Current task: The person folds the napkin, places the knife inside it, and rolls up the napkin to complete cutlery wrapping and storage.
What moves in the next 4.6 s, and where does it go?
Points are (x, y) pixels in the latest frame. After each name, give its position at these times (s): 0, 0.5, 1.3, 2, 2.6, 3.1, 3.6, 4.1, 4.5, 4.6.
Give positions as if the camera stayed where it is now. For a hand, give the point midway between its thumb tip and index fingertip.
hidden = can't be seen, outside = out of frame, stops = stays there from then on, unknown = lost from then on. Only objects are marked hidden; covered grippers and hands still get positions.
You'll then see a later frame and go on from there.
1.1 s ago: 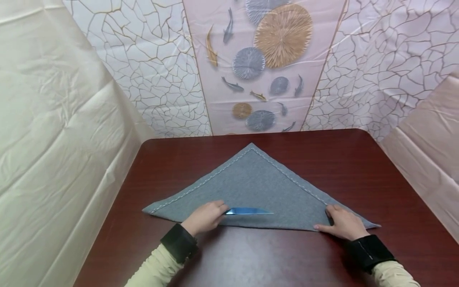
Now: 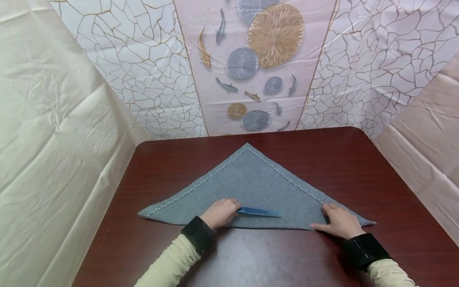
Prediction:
left hand: (242, 212) (242, 216) (222, 213) (217, 209) (169, 206) (154, 216) (159, 206) (194, 199) (209, 202) (209, 203)
right hand: (321, 221) (320, 221) (320, 220) (319, 220) (319, 220) (319, 220) (319, 220) (264, 206) (215, 205) (211, 206)

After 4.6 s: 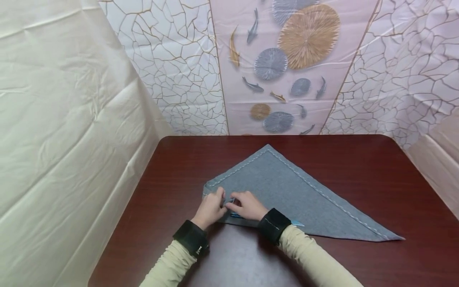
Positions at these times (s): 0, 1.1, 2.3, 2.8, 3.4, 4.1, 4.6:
left hand: (230, 201) (225, 209) (242, 214) (241, 215) (251, 193) unknown
right hand: (232, 204) (264, 194) (308, 220) (309, 227) (308, 228) (312, 228) (375, 232)

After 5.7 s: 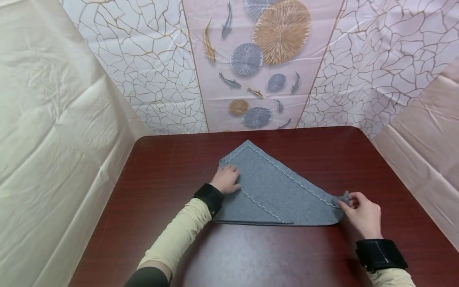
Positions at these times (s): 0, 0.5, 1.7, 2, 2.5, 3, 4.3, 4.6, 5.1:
gray cloth napkin with white stitching: (263, 191) (254, 184) (254, 187) (251, 187) stops
left hand: (246, 179) (299, 192) (245, 182) (232, 191) (226, 209) (223, 211) (236, 216) (235, 212) (231, 210)
right hand: (346, 200) (305, 199) (291, 212) (286, 216) (286, 218) (287, 219) (282, 221) (281, 219) (285, 216)

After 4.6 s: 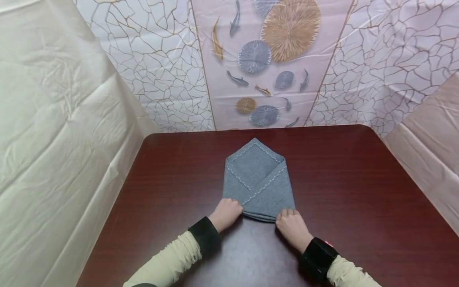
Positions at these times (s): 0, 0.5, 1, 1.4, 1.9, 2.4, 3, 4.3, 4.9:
left hand: (241, 210) (237, 207) (236, 198) (233, 197) (239, 205) (238, 209) (235, 204) (233, 204) (233, 199)
right hand: (288, 217) (292, 215) (290, 199) (293, 200) (291, 200) (292, 208) (290, 210) (290, 207) (292, 204)

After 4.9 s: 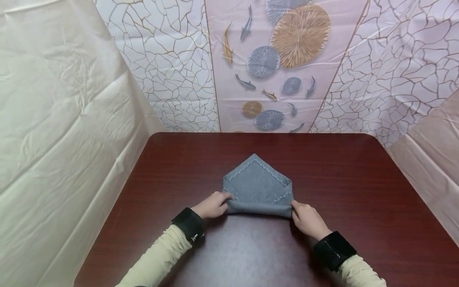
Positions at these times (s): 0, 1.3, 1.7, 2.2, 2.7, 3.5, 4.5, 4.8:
left hand: (236, 200) (233, 200) (233, 200) (233, 201) (232, 201) (230, 199) (229, 188) (230, 192)
right hand: (295, 208) (290, 205) (293, 205) (293, 205) (294, 206) (296, 207) (293, 193) (290, 196)

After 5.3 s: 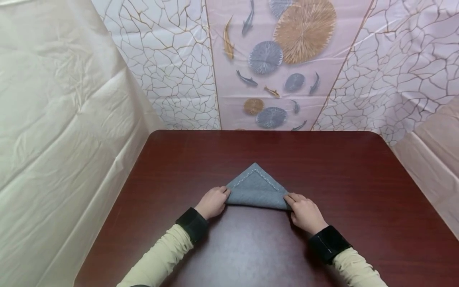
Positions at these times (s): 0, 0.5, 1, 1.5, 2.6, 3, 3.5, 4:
gray cloth napkin with white stitching: (256, 191) (256, 191) (256, 191) (256, 198) (258, 195) (258, 195) (257, 203) (257, 198)
right hand: (292, 202) (293, 201) (292, 200) (294, 202) (288, 191) (285, 199) (285, 205) (287, 193)

